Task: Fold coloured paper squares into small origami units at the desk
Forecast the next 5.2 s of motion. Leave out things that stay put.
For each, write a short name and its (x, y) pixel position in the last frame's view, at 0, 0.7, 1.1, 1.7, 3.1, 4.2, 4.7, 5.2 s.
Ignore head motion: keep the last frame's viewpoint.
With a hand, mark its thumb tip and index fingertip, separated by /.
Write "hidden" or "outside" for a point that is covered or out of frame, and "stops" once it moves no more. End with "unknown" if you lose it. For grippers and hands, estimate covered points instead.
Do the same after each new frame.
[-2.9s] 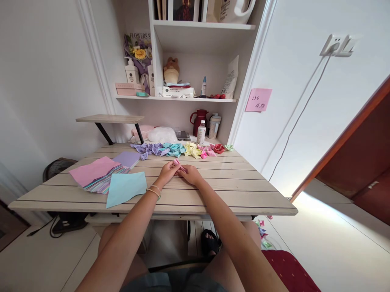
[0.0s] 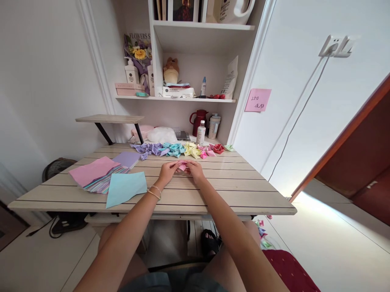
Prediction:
left hand: (181, 165)/(183, 162) (177, 165)/(178, 164) (181, 169)/(179, 164) (183, 170)/(180, 166) (182, 168)/(181, 168) (181, 165)/(179, 170) stops

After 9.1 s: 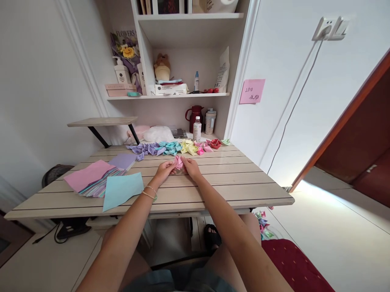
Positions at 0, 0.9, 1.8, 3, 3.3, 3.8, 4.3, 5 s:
right hand: (182, 157)/(183, 166) (179, 163)/(179, 163) (177, 164)/(178, 164) (179, 164)/(177, 163) (180, 165)/(179, 164) (175, 167)/(175, 166) (179, 165)/(178, 166) (181, 163)/(180, 163)

